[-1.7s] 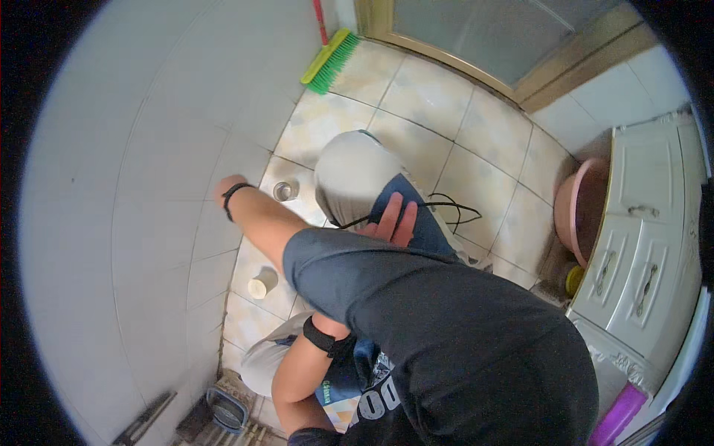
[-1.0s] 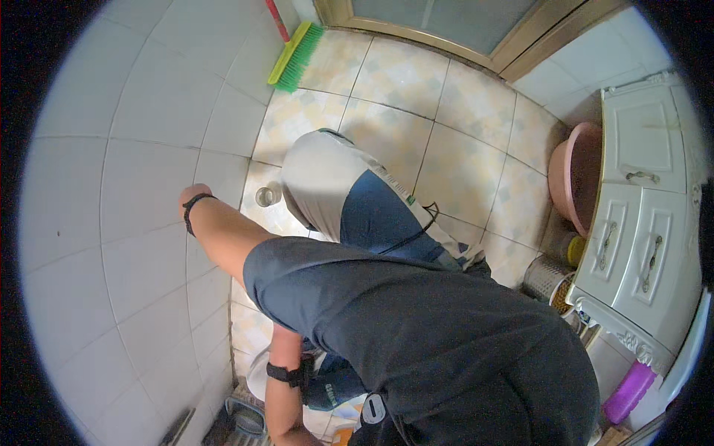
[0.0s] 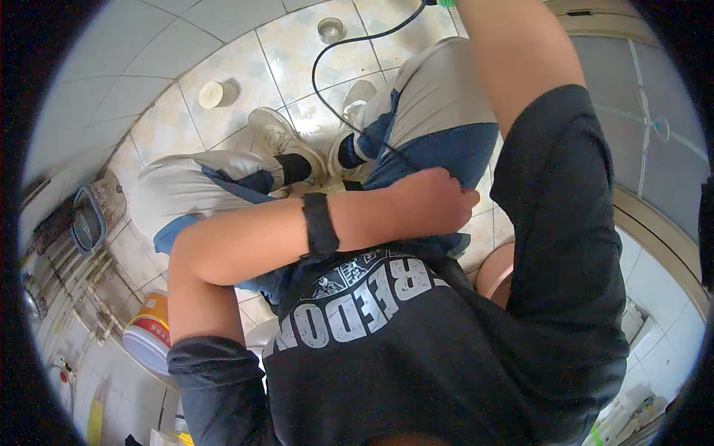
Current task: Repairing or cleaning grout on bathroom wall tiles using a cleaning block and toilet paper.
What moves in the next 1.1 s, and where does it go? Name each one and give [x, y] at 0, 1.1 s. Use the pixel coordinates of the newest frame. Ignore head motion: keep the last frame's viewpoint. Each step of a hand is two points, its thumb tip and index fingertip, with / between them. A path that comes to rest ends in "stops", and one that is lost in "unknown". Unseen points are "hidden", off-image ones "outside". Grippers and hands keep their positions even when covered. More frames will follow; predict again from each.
left hand: [447, 212]/[449, 204] [480, 251]/[485, 236]

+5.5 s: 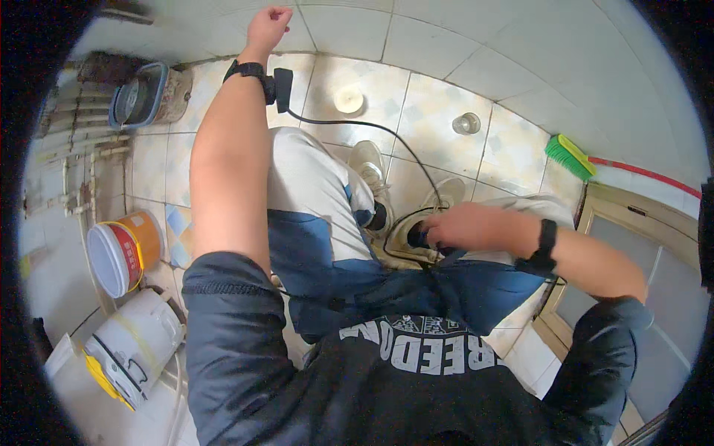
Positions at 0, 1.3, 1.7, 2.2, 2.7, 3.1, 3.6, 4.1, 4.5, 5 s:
small yellowish cleaning wad: hidden outside outside [487, 11] outside outside outside outside outside outside
left hand: [293, 8]/[289, 11] outside outside [496, 22]/outside [448, 11]/outside [448, 15]/[448, 7] [496, 35]/[495, 32] [480, 25]/[476, 23] [478, 6]/outside [514, 5]/outside
right hand: [448, 246]/[435, 244] outside [485, 9]/[479, 12] [505, 9]/[486, 10] outside outside outside outside outside outside

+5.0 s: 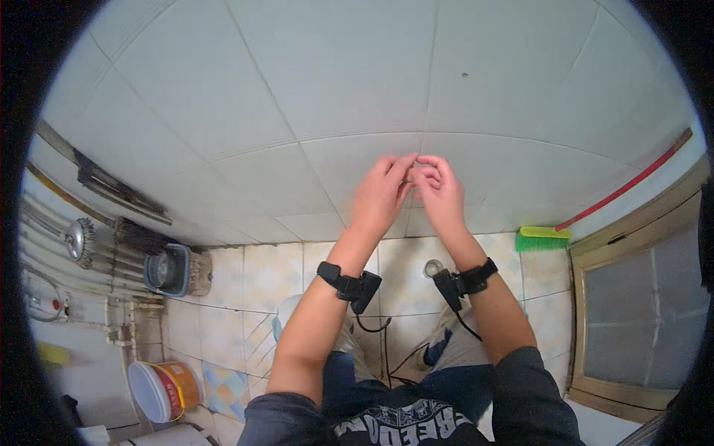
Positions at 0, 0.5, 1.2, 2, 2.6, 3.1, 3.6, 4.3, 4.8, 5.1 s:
small yellowish cleaning wad: [412, 173] [314, 92] [355, 110] [333, 101] [340, 95] [360, 112] [345, 105] [344, 102] [398, 129] [394, 134]
left hand: [409, 184]/[412, 158] [323, 95]/[312, 84] [360, 113]/[353, 105] [342, 107]/[327, 103] [351, 100]/[334, 97] [366, 113]/[352, 109] [352, 109]/[336, 104] [347, 106]/[337, 100] [399, 130]/[389, 125] [396, 136]/[387, 124]
right hand: [417, 171]/[422, 159] [391, 214]/[392, 207] [392, 216]/[394, 213] [398, 206]/[396, 205] [399, 210]/[398, 208] [401, 214]/[400, 212] [402, 215]/[402, 211] [403, 216]/[402, 213] [409, 215]/[409, 213] [420, 179]/[414, 183]

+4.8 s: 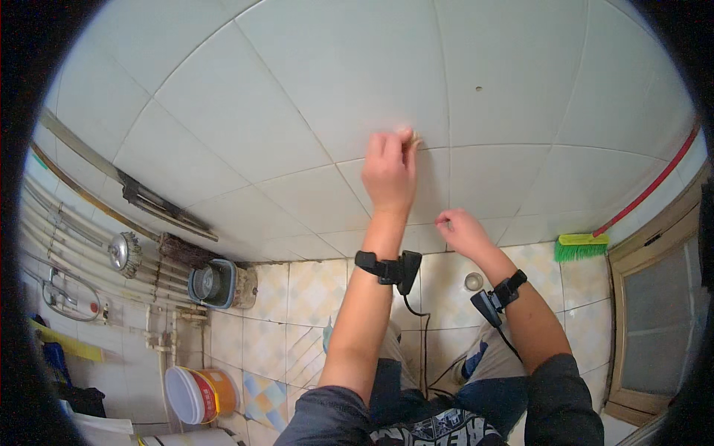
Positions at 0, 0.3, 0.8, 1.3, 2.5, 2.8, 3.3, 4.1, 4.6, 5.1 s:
toilet paper roll: [380, 294] [380, 294] [380, 294] [378, 292] [457, 248] [452, 247] [451, 246] [436, 237] [417, 236] [422, 238]
small yellowish cleaning wad: [414, 140] [412, 145] hidden hidden [464, 248] [464, 248] [460, 242] hidden hidden hidden
left hand: [415, 141]/[405, 137] [414, 147]/[405, 137] [399, 233]/[395, 223] [379, 302]/[372, 284] [436, 236]/[443, 243] [435, 240]/[433, 238] [431, 221]/[431, 223] [430, 232]/[424, 220] [390, 216]/[406, 215] [402, 224]/[412, 211]
right hand: [438, 224]/[439, 223] [446, 188]/[442, 193] [446, 217]/[439, 215] [445, 221]/[434, 220] [453, 214]/[448, 227] [441, 218]/[439, 230] [443, 212]/[436, 226] [443, 236]/[444, 203] [437, 231]/[429, 203] [431, 241]/[430, 239]

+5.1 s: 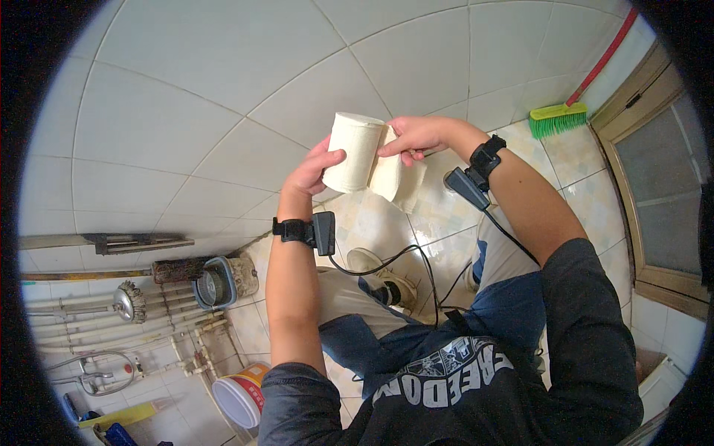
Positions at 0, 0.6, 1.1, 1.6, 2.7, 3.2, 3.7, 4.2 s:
toilet paper roll: [353, 153] [366, 154] [360, 146] [349, 143] [356, 212] stops
piece of toilet paper: [398, 178] [390, 175] [391, 160] [390, 160] [432, 154] [412, 146] [400, 134] [387, 113]
left hand: [341, 149]/[353, 133] [358, 136]/[371, 140] [345, 132]/[357, 137] [336, 127]/[353, 133] [368, 216]/[362, 221] [368, 231]/[357, 227] [382, 182]/[377, 180] [400, 130]/[385, 118]
right hand: [381, 155]/[383, 154] [387, 172]/[402, 169] [399, 173]/[398, 169] [393, 169]/[398, 171] [443, 158]/[448, 162] [423, 154]/[426, 154] [392, 128]/[405, 142] [390, 91]/[389, 123]

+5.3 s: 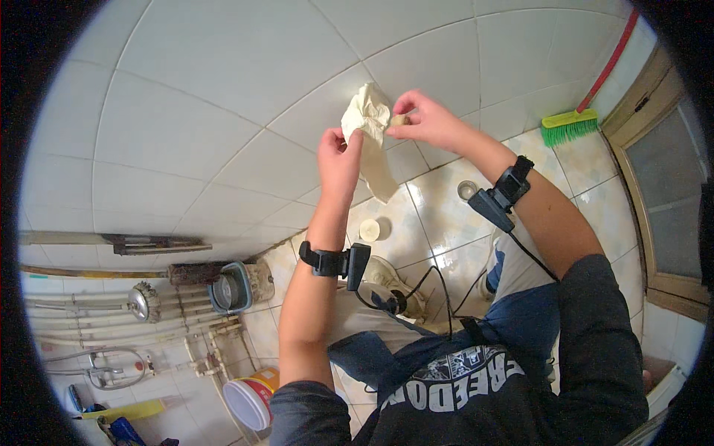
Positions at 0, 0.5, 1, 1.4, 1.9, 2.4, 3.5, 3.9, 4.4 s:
piece of toilet paper: [369, 132] [379, 108] [381, 124] [384, 128] [399, 132] [401, 138] [392, 144] [450, 168] [466, 196]
left hand: [360, 130]/[356, 131] [382, 129]/[374, 109] [363, 122]/[368, 115] [373, 128]/[369, 120] [395, 141]/[390, 118] [408, 148]/[394, 136] [406, 142]/[401, 140] [450, 172]/[444, 165] [464, 198]/[465, 192]
right hand: [394, 132]/[394, 112] [392, 124]/[398, 114] [402, 120]/[400, 124] [385, 133]/[377, 141] [401, 137]/[389, 131] [403, 122]/[391, 124] [402, 136]/[399, 136] [452, 142]/[457, 141] [473, 144]/[486, 146]

